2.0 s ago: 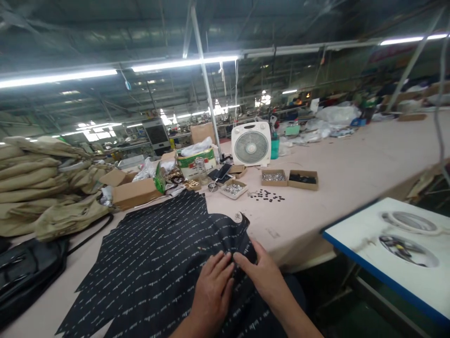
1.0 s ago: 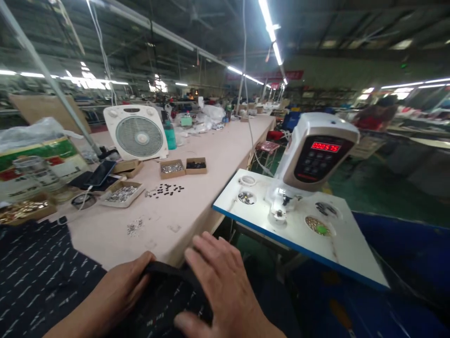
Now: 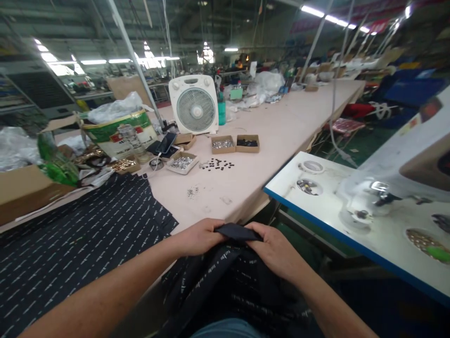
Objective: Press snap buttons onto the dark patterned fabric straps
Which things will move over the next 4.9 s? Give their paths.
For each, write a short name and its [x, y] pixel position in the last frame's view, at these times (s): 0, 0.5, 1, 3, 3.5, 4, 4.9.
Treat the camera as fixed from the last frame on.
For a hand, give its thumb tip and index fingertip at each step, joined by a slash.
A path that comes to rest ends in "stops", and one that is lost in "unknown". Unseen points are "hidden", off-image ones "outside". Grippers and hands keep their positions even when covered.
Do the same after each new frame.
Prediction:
dark patterned fabric piece: [229, 277] [220, 276] [220, 274] hidden [248, 293] [248, 323] [248, 315]
small black snap button: hidden hidden hidden [224, 167] [256, 257] [253, 289] [253, 281]
left hand: [227, 236]/[233, 241] [229, 236]/[229, 242] [221, 260]/[224, 255] unknown
right hand: [246, 238]/[238, 239] [239, 256]/[237, 257] [234, 242]/[231, 244] [226, 168]/[224, 171] [254, 262]/[254, 256] [259, 294]/[255, 282] [259, 285]/[258, 260]

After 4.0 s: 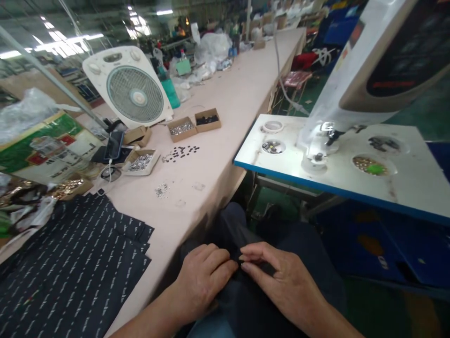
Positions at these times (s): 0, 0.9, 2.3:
dark patterned fabric piece: [239, 296] [235, 290] [238, 278]
left hand: [229, 279]/[237, 266] [225, 273]/[233, 265] [221, 272]/[230, 268]
right hand: [245, 265]/[239, 255] [243, 256]/[236, 235] [236, 313]/[230, 242]

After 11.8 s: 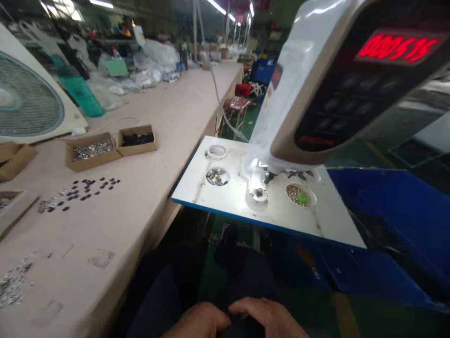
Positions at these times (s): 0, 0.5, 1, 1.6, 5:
dark patterned fabric piece: [240, 327] [244, 296] [247, 234] [257, 219] hidden
left hand: outside [256, 257]/[251, 255] [264, 201]/[261, 201] [263, 190]/[260, 192] unknown
right hand: outside/[226, 318] [270, 252]/[262, 251] [265, 192]/[262, 195] [266, 183]/[267, 189] [345, 311]/[332, 293]

